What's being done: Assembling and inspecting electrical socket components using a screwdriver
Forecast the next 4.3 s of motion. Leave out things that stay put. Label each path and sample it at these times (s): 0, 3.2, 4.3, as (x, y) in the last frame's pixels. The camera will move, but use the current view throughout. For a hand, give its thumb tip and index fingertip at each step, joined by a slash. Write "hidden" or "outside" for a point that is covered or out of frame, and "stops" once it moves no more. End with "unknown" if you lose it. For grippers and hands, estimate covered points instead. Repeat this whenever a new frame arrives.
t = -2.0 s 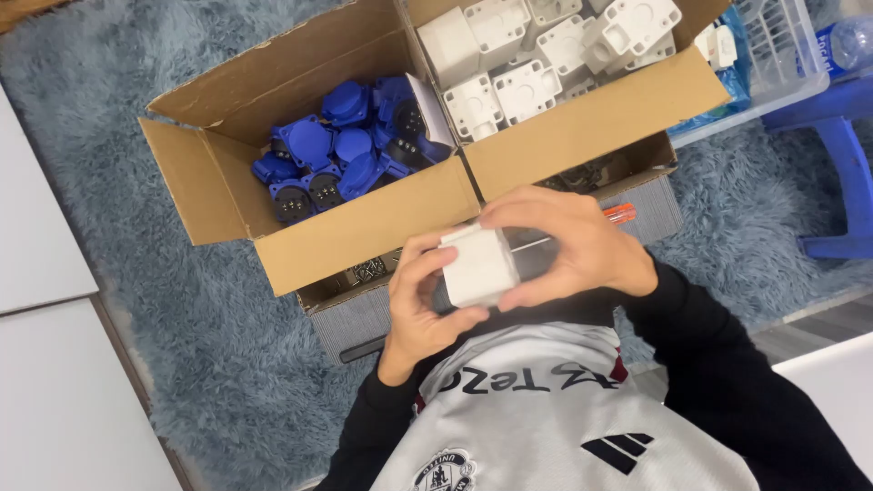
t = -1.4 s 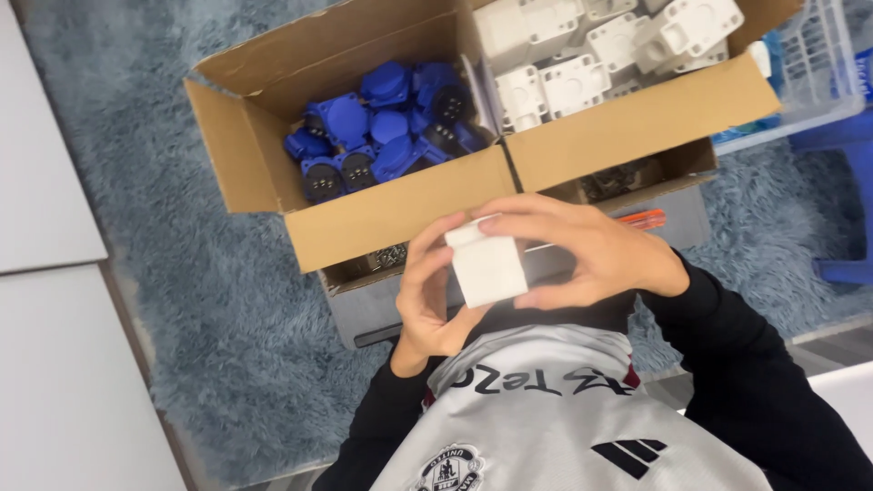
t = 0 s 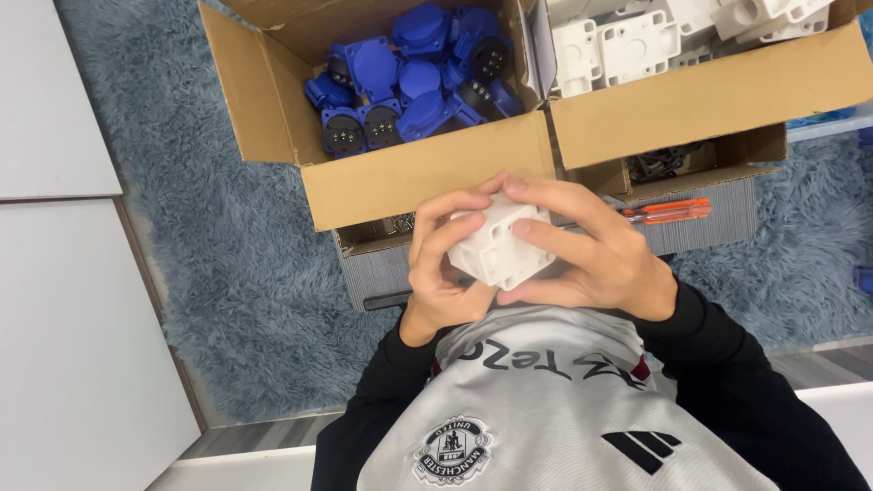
white socket with blue cap: hidden outside (812, 202)
left hand: (524, 264)/(487, 213) (622, 357)/(630, 356) (617, 333)/(624, 315)
right hand: (495, 289)/(516, 228) (713, 2)/outside (765, 239)/outside

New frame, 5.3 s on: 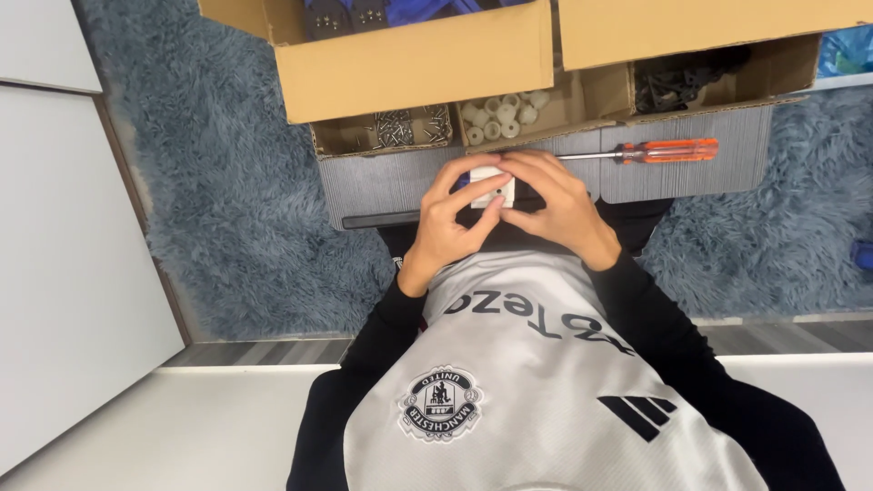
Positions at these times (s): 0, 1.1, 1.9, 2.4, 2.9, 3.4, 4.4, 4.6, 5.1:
white socket with blue cap: (487, 187) (491, 185) (496, 190) (500, 187) stops
left hand: (502, 198)/(509, 177) (514, 190)/(510, 168) (519, 200)/(512, 174) (514, 206)/(526, 194) (520, 202)/(517, 182) (518, 202)/(516, 180) (518, 201)/(518, 181) (518, 212)/(527, 188) (520, 209)/(522, 184)
right hand: (492, 203)/(498, 166) (502, 200)/(516, 152) (504, 203)/(516, 157) (501, 202)/(513, 159) (504, 200)/(515, 161) (504, 201)/(514, 162) stops

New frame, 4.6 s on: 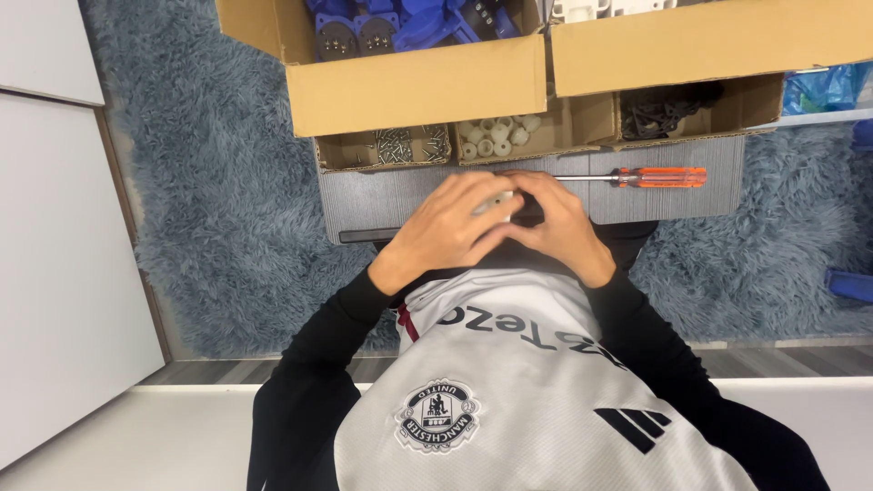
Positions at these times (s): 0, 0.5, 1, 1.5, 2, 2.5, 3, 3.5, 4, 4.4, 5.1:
white socket with blue cap: (496, 205) (498, 199) (497, 205) (498, 204) (493, 207) (496, 200) (491, 208) (482, 239) (374, 93) (405, 62) (437, 60)
orange-handled screwdriver: (617, 179) (617, 179) (617, 179) (617, 179) (617, 179) (617, 179) (620, 181) (634, 194) (695, 179) (698, 110) (651, 84)
small white cable gland: (492, 203) (493, 203) (493, 203) (493, 200) (492, 165) hidden hidden hidden hidden hidden hidden
left hand: (512, 224)/(521, 201) (514, 222)/(516, 198) (507, 213)/(514, 204) (502, 212)/(511, 201) (497, 180)/(501, 179) (501, 219)/(506, 217) (465, 224)/(518, 207) (481, 274)/(481, 203) (335, 91)/(353, 47) (423, 103)/(393, 20) (457, 82)/(451, 24)
right hand: (492, 221)/(508, 182) (492, 222)/(505, 182) (492, 217)/(506, 181) (491, 219)/(503, 181) (488, 221)/(503, 182) (497, 229)/(512, 183) (651, 198)/(663, 175) (666, 210)/(683, 192) (765, 197)/(780, 172) (779, 132)/(795, 106) (733, 82)/(742, 69)

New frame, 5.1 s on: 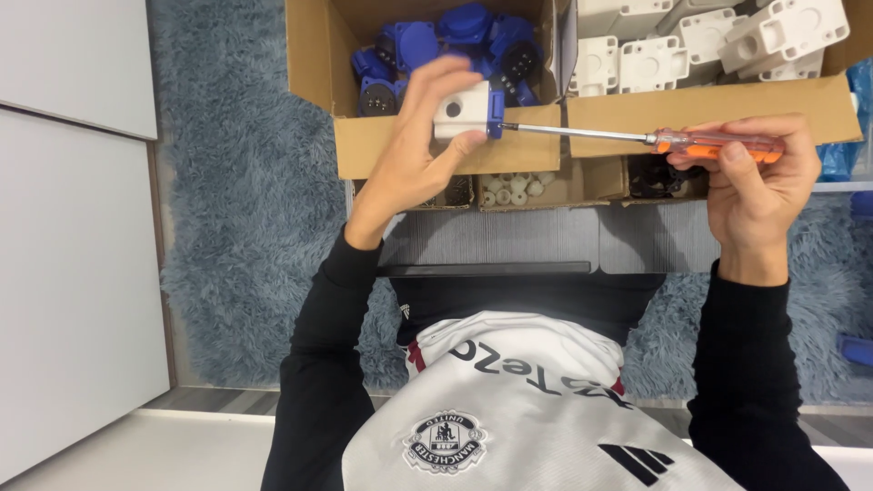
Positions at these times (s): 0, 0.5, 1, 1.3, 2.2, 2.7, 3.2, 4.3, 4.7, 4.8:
left hand: (482, 129)/(480, 82) (489, 131)/(495, 76) (501, 128)/(495, 71) (501, 128)/(497, 75) (499, 128)/(496, 80) stops
right hand: (726, 141)/(734, 130) (715, 140)/(725, 131) (720, 124)/(710, 126) (712, 119)/(700, 155) (679, 162)/(705, 115) (696, 141)/(712, 116) (699, 126)/(705, 118) (696, 136)/(698, 107) (690, 139)/(708, 119) (684, 148)/(712, 119)

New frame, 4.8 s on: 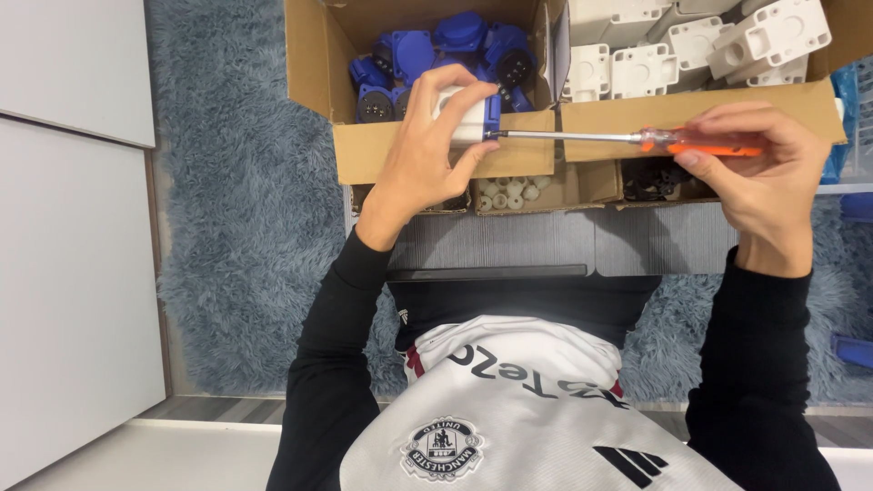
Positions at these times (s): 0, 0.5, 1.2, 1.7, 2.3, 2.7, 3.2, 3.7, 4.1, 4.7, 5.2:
white socket with blue cap: (465, 115) (465, 115) (464, 113) (465, 113) (465, 113) (464, 114) (464, 114) (403, 166) (380, 169) (424, 115) (452, 124)
orange-handled screwdriver: (640, 139) (639, 143) (641, 142) (640, 148) (640, 148) (638, 144) (645, 148) (615, 187) (622, 176) (654, 151) (640, 166)
left hand: (494, 137)/(490, 92) (493, 137)/(490, 91) (493, 137)/(490, 91) (493, 136)/(489, 89) (481, 138)/(488, 87) (481, 136)/(484, 83) (485, 135)/(485, 87) (440, 182)/(425, 140) (398, 176)/(391, 151) (458, 142)/(447, 122) (484, 149)/(476, 95)
right hand: (677, 154)/(703, 127) (683, 147)/(701, 127) (683, 144)/(703, 127) (693, 136)/(701, 133) (692, 138)/(698, 128) (684, 148)/(692, 123) (688, 163)/(703, 145) (660, 204)/(672, 183) (666, 194)/(677, 175) (697, 189)/(706, 157) (708, 176)/(712, 162)

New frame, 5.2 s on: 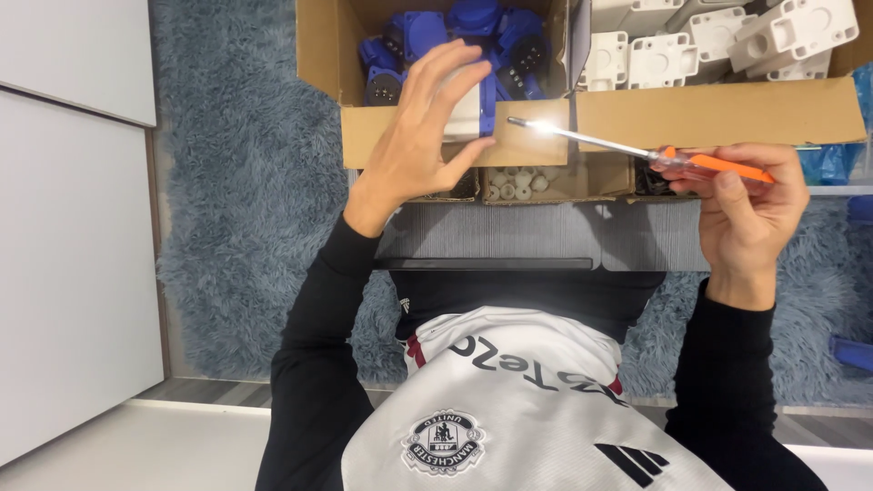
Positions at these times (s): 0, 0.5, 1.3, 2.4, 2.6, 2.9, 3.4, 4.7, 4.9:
white socket with blue cap: (464, 106) (464, 105) (468, 108) (479, 98) (480, 98) (481, 101) (481, 101) (491, 96) (491, 97)
orange-handled screwdriver: (653, 157) (634, 147) (626, 151) (647, 140) (648, 134) (648, 130) (646, 138) (680, 124) (676, 132)
left hand: (495, 134)/(490, 77) (491, 135)/(493, 90) (481, 139)/(496, 93) (500, 134)/(509, 82) (503, 134)/(509, 82) (505, 134)/(509, 82) (504, 134)/(509, 82) (513, 132)/(515, 79) (513, 133)/(514, 80)
right hand: (724, 169)/(728, 155) (700, 160)/(705, 146) (673, 171)/(684, 150) (688, 169)/(707, 126) (711, 127)/(699, 126) (686, 152)/(707, 118) (691, 142)/(704, 127) (734, 128)/(761, 106) (748, 123)/(741, 113)

